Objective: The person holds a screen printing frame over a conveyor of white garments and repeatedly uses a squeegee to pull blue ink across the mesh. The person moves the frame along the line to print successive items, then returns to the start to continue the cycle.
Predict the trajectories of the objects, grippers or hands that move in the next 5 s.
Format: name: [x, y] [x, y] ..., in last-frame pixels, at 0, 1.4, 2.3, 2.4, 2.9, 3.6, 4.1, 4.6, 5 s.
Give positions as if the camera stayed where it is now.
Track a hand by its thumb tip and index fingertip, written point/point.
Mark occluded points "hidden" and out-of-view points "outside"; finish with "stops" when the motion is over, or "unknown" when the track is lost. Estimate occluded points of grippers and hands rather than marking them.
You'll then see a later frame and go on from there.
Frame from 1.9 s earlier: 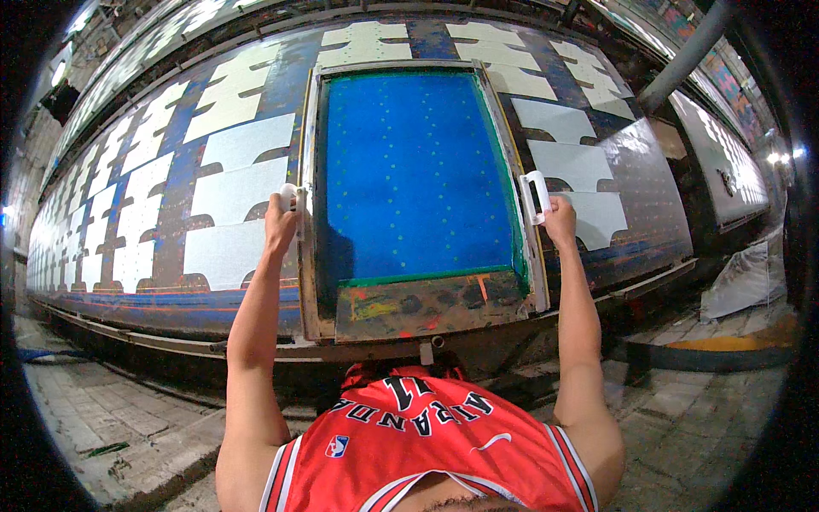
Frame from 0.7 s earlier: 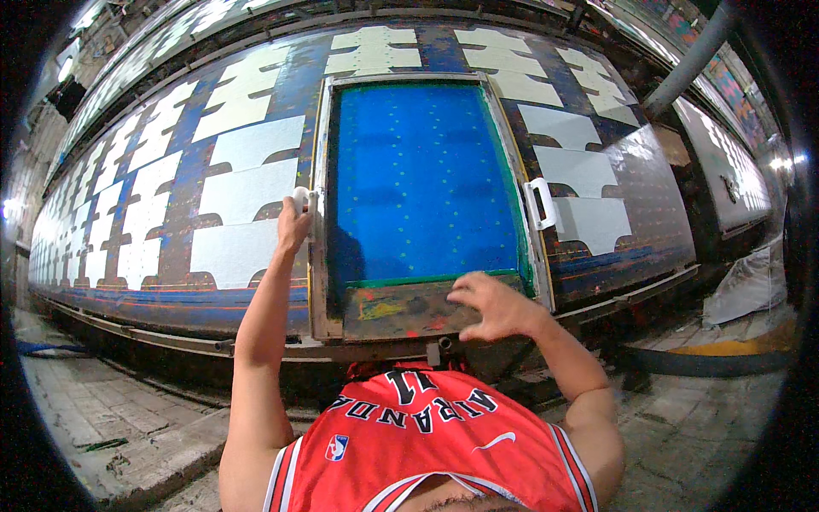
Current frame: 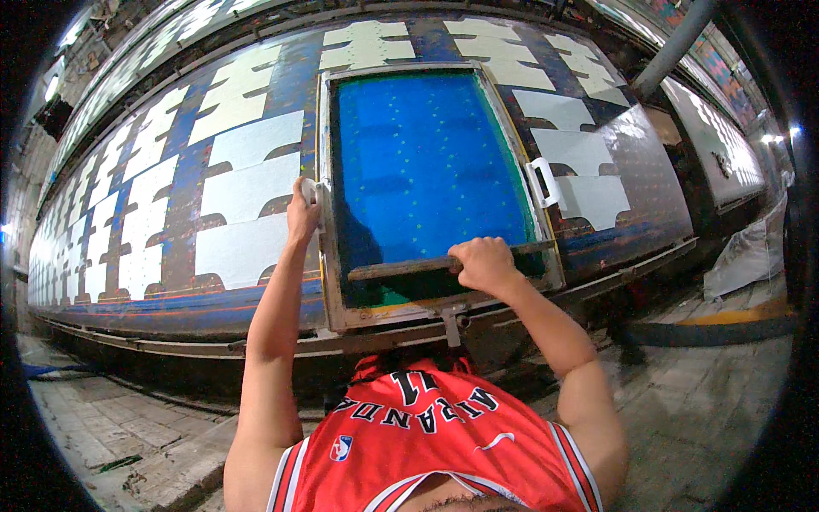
paint-stained wooden squeegee: [450, 266] [424, 126] [415, 77] [416, 80] [438, 171] [454, 299] stops
left hand: [315, 205]/[299, 177] [314, 214]/[300, 189] [311, 221]/[299, 193] [314, 216]/[298, 194] [316, 211]/[298, 188] [312, 203]/[300, 179] [307, 206]/[295, 182] stops
right hand: [464, 269]/[461, 259] [430, 120]/[428, 119] [422, 72]/[419, 69] [423, 78]/[421, 75] [447, 164]/[439, 160] [469, 309]/[460, 293] [540, 246]/[538, 218] [544, 194]/[539, 192] [543, 197]/[540, 194]

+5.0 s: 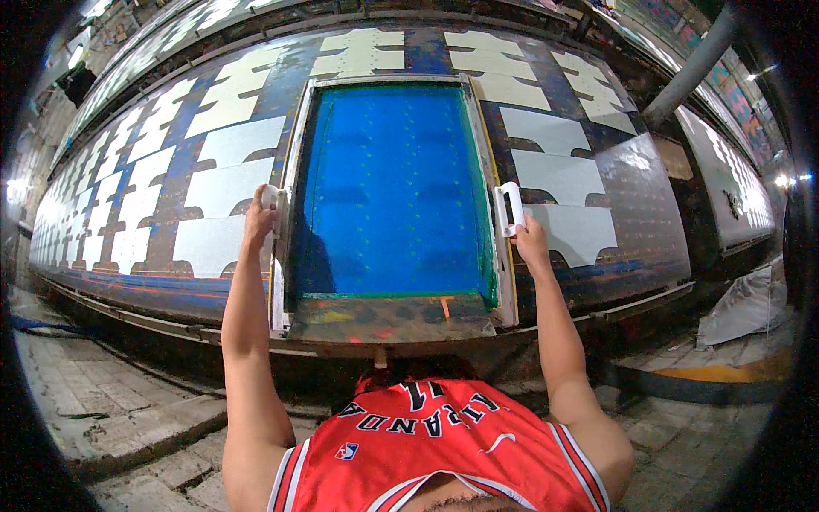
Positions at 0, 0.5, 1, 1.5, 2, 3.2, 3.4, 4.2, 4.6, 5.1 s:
screen printing frame with blue mesh and white handles: [390, 200] [393, 197] [415, 174] [499, 199] [575, 224] [629, 225] [658, 227] [669, 220] [679, 224] [705, 237]
paint-stained wooden squeegee: [390, 319] [393, 319] [403, 317] [484, 335] [575, 347] [620, 322] [657, 311] [673, 300] [681, 298] [705, 305]
left hand: [274, 212]/[266, 185] [273, 206]/[267, 181] [273, 180]/[268, 148] [352, 171]/[351, 149] [450, 199]/[441, 177] [531, 161]/[525, 135] [590, 169]/[582, 141] [610, 179]/[603, 150] [635, 189]/[633, 162] [671, 215]/[669, 192]
right hand: [517, 224]/[516, 220] [523, 219]/[518, 215] [557, 211]/[554, 204] [618, 246]/[618, 236] [659, 259]/[658, 251] [680, 281]/[680, 276] [696, 276]/[696, 271] [703, 264]/[703, 261] [710, 268]/[709, 265] [726, 276]/[727, 273]

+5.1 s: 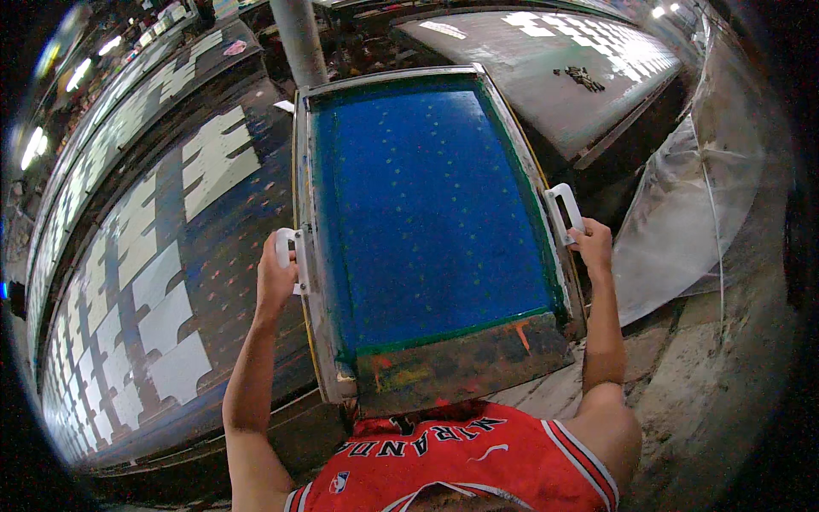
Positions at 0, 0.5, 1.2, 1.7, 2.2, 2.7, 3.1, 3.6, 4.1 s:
screen printing frame with blue mesh and white handles: [429, 224] [456, 199] [468, 131] [499, 94] [501, 83] [468, 69] [441, 45] [438, 21] [418, 8]
paint-stained wooden squeegee: [463, 366] [487, 336] [484, 254] [518, 190] [524, 156] [500, 136] [474, 99] [458, 63] [432, 43]
left hand: [294, 264]/[279, 232] [324, 229]/[312, 196] [346, 138]/[316, 114] [390, 93]/[372, 77] [403, 76]/[388, 63] [377, 85]/[361, 73] [371, 61]/[355, 53] [375, 22]/[363, 15] [361, 15]/[350, 7]
right hand: [570, 229]/[573, 219] [588, 216]/[589, 208] [596, 155]/[595, 153] [599, 113]/[600, 110] [593, 102]/[589, 85] [553, 78]/[550, 62] [523, 52]/[523, 42] [514, 29]/[518, 22] [487, 14]/[493, 7]

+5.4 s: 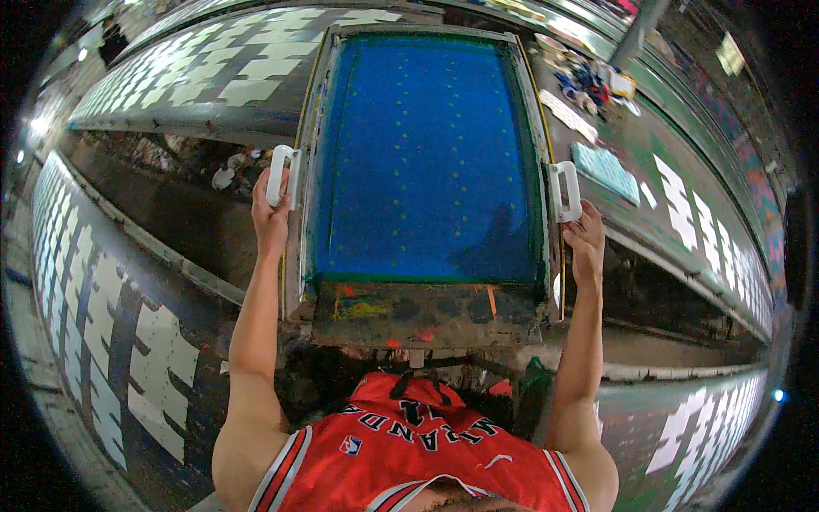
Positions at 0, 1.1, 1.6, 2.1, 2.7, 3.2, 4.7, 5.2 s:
screen printing frame with blue mesh and white handles: [425, 169] [218, 122] [152, 155] [126, 150] [113, 135] [104, 127] [89, 117] [84, 119]
paint-stained wooden squeegee: [426, 315] [288, 191] [216, 188] [176, 166] [151, 144] [134, 132] [105, 118] [98, 119]
left hand: [288, 198]/[271, 170] [153, 229]/[134, 224] [119, 264]/[104, 265] [97, 249]/[86, 252] [85, 217]/[77, 219] [77, 195]/[70, 195] [69, 161]/[66, 161] [66, 158]/[63, 159]
right hand: [567, 234]/[582, 201] [330, 73]/[326, 53] [235, 93]/[225, 77] [187, 87]/[182, 77] [164, 82]/[159, 76] [147, 80]/[145, 76] [116, 85]/[116, 82] [108, 89]/[109, 86]

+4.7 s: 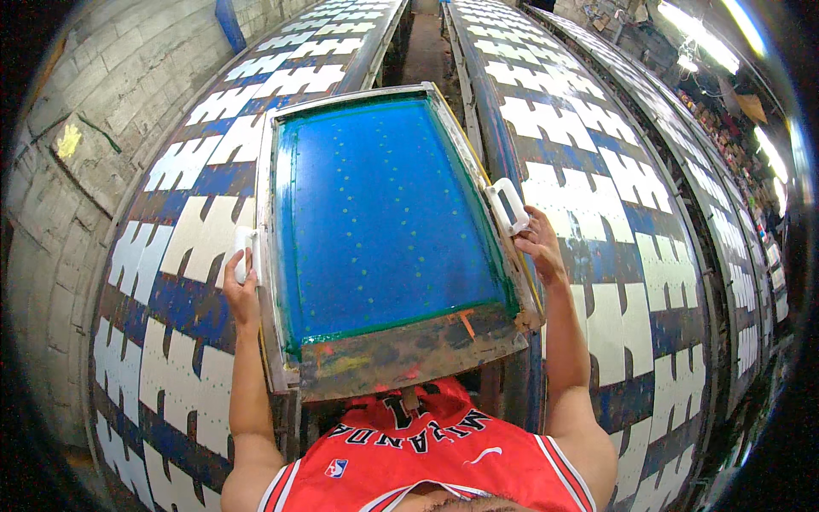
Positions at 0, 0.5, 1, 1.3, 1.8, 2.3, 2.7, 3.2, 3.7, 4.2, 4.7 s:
screen printing frame with blue mesh and white handles: [381, 228] [381, 147] [386, 94] [396, 78] [412, 54] [414, 43] [413, 32] [417, 26] [423, 17] [423, 11] [427, 7]
paint-stained wooden squeegee: [409, 353] [405, 241] [403, 160] [414, 129] [432, 90] [429, 70] [426, 54] [429, 43] [434, 31] [431, 23] [433, 17]
left hand: [251, 274]/[242, 253] [273, 188]/[267, 172] [292, 128]/[288, 116] [312, 104]/[308, 95] [344, 72]/[340, 64] [355, 57]/[353, 50] [363, 42]/[361, 37] [373, 33]/[371, 29] [385, 23]/[383, 20] [388, 16]/[388, 14] [396, 10]/[395, 8]
right hand: [520, 245]/[524, 206] [491, 158]/[495, 137] [475, 105]/[480, 91] [472, 86]/[476, 76] [475, 61]/[476, 54] [466, 50]/[467, 44] [461, 41]/[462, 34] [458, 33]/[458, 27] [459, 23]/[460, 18] [456, 15]/[458, 12] [458, 12]/[460, 9]

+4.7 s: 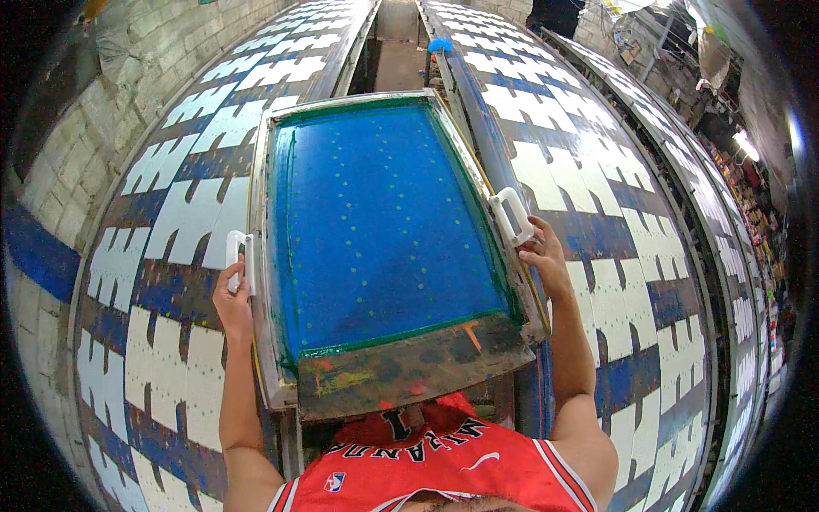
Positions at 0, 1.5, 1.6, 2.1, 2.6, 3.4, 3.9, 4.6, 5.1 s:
screen printing frame with blue mesh and white handles: [385, 238] [389, 70] [390, 66] [411, 49] [450, 41] [499, 64] [501, 82] [500, 85] [504, 97]
paint-stained wooden squeegee: [413, 367] [400, 116] [400, 109] [413, 83] [439, 60] [457, 60] [456, 77] stops
left hand: [246, 279]/[244, 264] [308, 90]/[310, 85] [311, 84]/[313, 79] [342, 58]/[345, 54] [392, 39]/[394, 37] [463, 51]/[467, 50] [470, 66]/[474, 65] [466, 69]/[471, 68] [463, 60]/[468, 57]
right hand: [522, 257]/[529, 217] [462, 81]/[468, 71] [462, 77]/[468, 67] [470, 62]/[478, 59] [500, 62]/[511, 60] [520, 92]/[540, 98] [517, 110]/[536, 120] [512, 114]/[530, 124] [520, 109]/[534, 105]

